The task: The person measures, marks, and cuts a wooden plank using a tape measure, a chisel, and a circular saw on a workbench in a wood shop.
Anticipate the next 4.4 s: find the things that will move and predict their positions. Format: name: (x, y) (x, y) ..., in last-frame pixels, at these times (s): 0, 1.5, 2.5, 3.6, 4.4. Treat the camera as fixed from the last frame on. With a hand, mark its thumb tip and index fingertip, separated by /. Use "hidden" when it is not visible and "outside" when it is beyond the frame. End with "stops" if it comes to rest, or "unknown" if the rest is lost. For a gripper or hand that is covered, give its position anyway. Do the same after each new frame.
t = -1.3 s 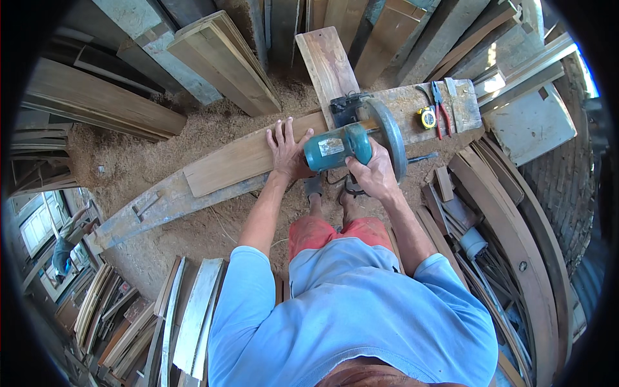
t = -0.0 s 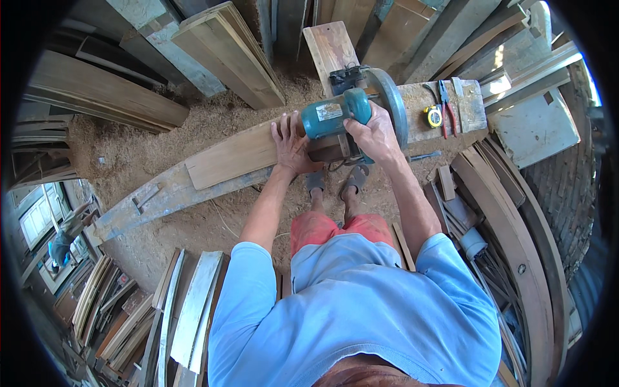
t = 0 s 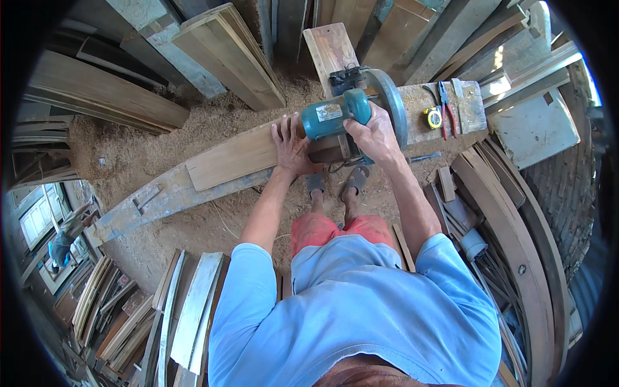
teal circular saw: (354, 111) (409, 222) (398, 208) (390, 234) (405, 209)
wooden T-square saw guide: (334, 68) (332, 96) (173, 176) stops
small wooden offcut: hidden (387, 114) (387, 114) (383, 107) (357, 206)
left hand: (319, 165)/(317, 125) (294, 161)/(306, 131) (188, 208)/(195, 209) (376, 130)/(388, 101) (351, 194)/(357, 189)
right hand: (348, 122)/(350, 114) (404, 225)/(408, 219) (394, 207)/(394, 207) (385, 235)/(388, 233) (406, 209)/(405, 211)

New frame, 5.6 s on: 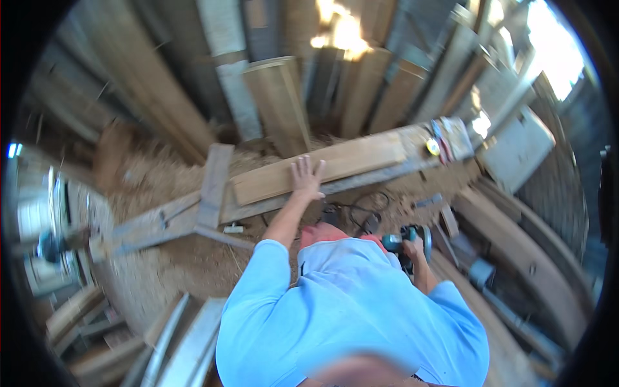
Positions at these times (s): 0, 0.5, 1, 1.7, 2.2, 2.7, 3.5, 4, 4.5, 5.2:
teal circular saw: (408, 242) (404, 263) (400, 257) (397, 256) (400, 254) (398, 252) (396, 248) (394, 240) (387, 239) (395, 233)
wooden T-square saw guide: (215, 191) (215, 191) (215, 191) (215, 191) (215, 191) (215, 191) (215, 191) (215, 191) (208, 188) (330, 150)
stack of long light wooden planks: (319, 167) (326, 169) (329, 167) (334, 172) (337, 165) (336, 161) (325, 163) stops
left hand: (328, 196)/(327, 158) (321, 192)/(333, 155) (317, 180)/(328, 158) (311, 188)/(326, 166) (319, 173)/(320, 153) (321, 188)/(332, 149) (310, 192)/(307, 159) (307, 189)/(297, 158) (218, 228)/(223, 232) (324, 200)/(326, 180)
right hand: (409, 242)/(410, 243) (400, 263)/(399, 268) (396, 257)/(397, 262) (394, 257)/(396, 259) (396, 254)/(399, 256) (394, 254)/(397, 256) (394, 249)/(395, 249) (390, 243)/(392, 242) (382, 242)/(386, 242) (390, 235)/(393, 234)

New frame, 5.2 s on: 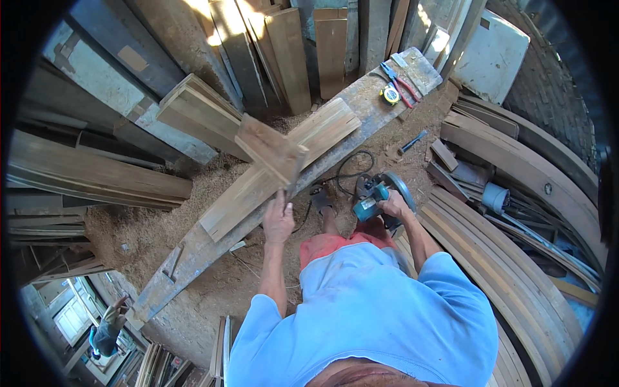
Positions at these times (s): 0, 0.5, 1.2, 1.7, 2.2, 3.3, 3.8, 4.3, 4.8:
teal circular saw: (383, 199) (400, 182) (408, 157) (401, 155) (394, 156) (373, 153) (361, 154) (353, 155) (344, 152)
wooden T-square saw guide: (272, 153) (296, 118) (303, 114) (303, 113) (302, 114) (302, 111) (298, 111) stops
left hand: (289, 206)/(280, 187) (300, 186)/(312, 164) (305, 183)/(317, 158) (305, 184)/(318, 158) (305, 183)/(318, 159) (307, 182)/(295, 145) stops
right hand: (379, 204)/(382, 201) (401, 187)/(401, 181) (411, 170)/(413, 161) (404, 170)/(404, 160) (396, 172)/(396, 160) (374, 173)/(374, 160) (365, 173)/(365, 161) (354, 175)/(355, 165) (345, 173)/(344, 162)

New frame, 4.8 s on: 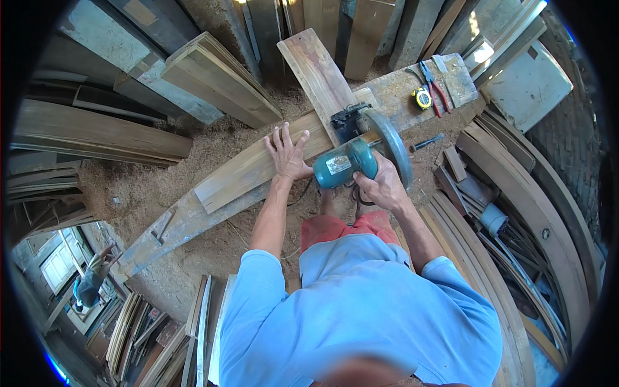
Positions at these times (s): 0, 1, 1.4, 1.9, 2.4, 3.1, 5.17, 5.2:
teal circular saw: (362, 153) (393, 167) (421, 178) (406, 170) (403, 170) (400, 171) (363, 157) (362, 156)
right hand: (358, 176)/(359, 162) (392, 189)/(393, 172) (418, 197)/(421, 186) (405, 190)/(406, 175) (402, 190)/(402, 174) (400, 190)/(401, 178) (362, 182)/(361, 169) (361, 181)/(360, 168)

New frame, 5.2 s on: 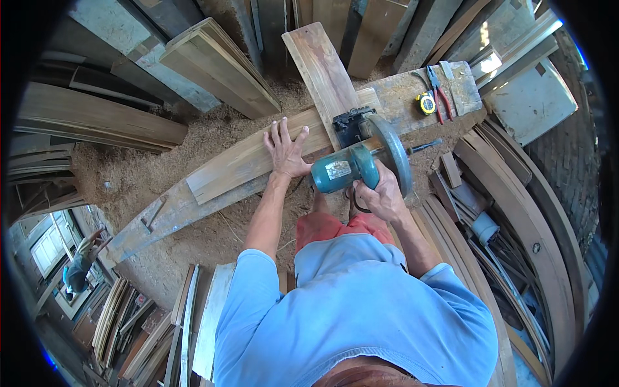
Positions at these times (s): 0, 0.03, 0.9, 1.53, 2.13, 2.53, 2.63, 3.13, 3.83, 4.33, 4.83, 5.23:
teal circular saw: (362, 159) (361, 157) (355, 141) (401, 180) (384, 165) (365, 155) (362, 154) (354, 141) (348, 128) (343, 118) (342, 108) (341, 100)
wooden T-square saw guide: (323, 83) (322, 83) (321, 77) (325, 90) (321, 88) (322, 82) (321, 82) (320, 76) (319, 72) (317, 68) (315, 62) (313, 55)
left hand: (317, 163)/(307, 128) (317, 162)/(307, 127) (308, 154)/(306, 127) (310, 165)/(305, 127) (312, 165)/(305, 127) (317, 162)/(307, 127) (316, 161)/(306, 127) (309, 158)/(305, 127) (316, 163)/(308, 126) stops
right hand: (359, 184)/(359, 171) (358, 183)/(359, 170) (350, 163)/(351, 150) (401, 203)/(404, 188) (384, 192)/(384, 176) (363, 181)/(362, 167) (359, 181)/(359, 165) (351, 165)/(348, 149) (343, 147)/(344, 136) (339, 135)/(340, 125) (335, 124)/(337, 117) (328, 112)/(331, 104)

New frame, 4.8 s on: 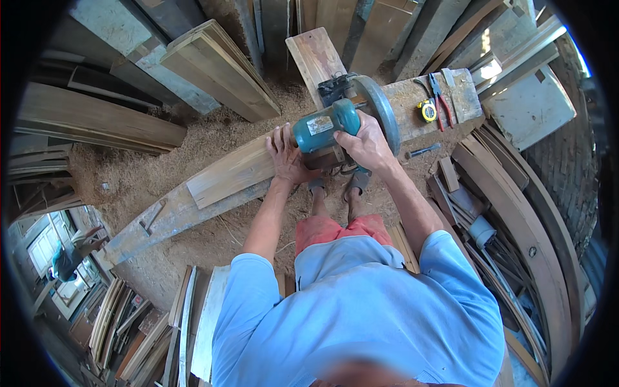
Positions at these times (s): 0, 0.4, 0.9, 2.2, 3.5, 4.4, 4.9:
teal circular saw: (346, 116) (347, 108) (400, 141) (419, 190) (394, 175) (394, 175) hidden
wooden T-square saw guide: (318, 68) (316, 60) (319, 75) (307, 108) (327, 92) (331, 106) (201, 150)
small wooden offcut: hidden hidden hidden (330, 118) (362, 103) (418, 177) (428, 175)
left hand: (317, 170)/(309, 132) (314, 171)/(309, 134) (312, 168)/(306, 129) (309, 174)/(300, 134) (312, 166)/(306, 129) (299, 155)/(300, 138) (216, 188)/(221, 192)
right hand: (340, 133)/(342, 125) (333, 120)/(335, 112) (383, 158)/(386, 136) (403, 188)/(404, 188) (366, 116)/(379, 110) (412, 185)/(411, 181) (428, 183)/(429, 184)

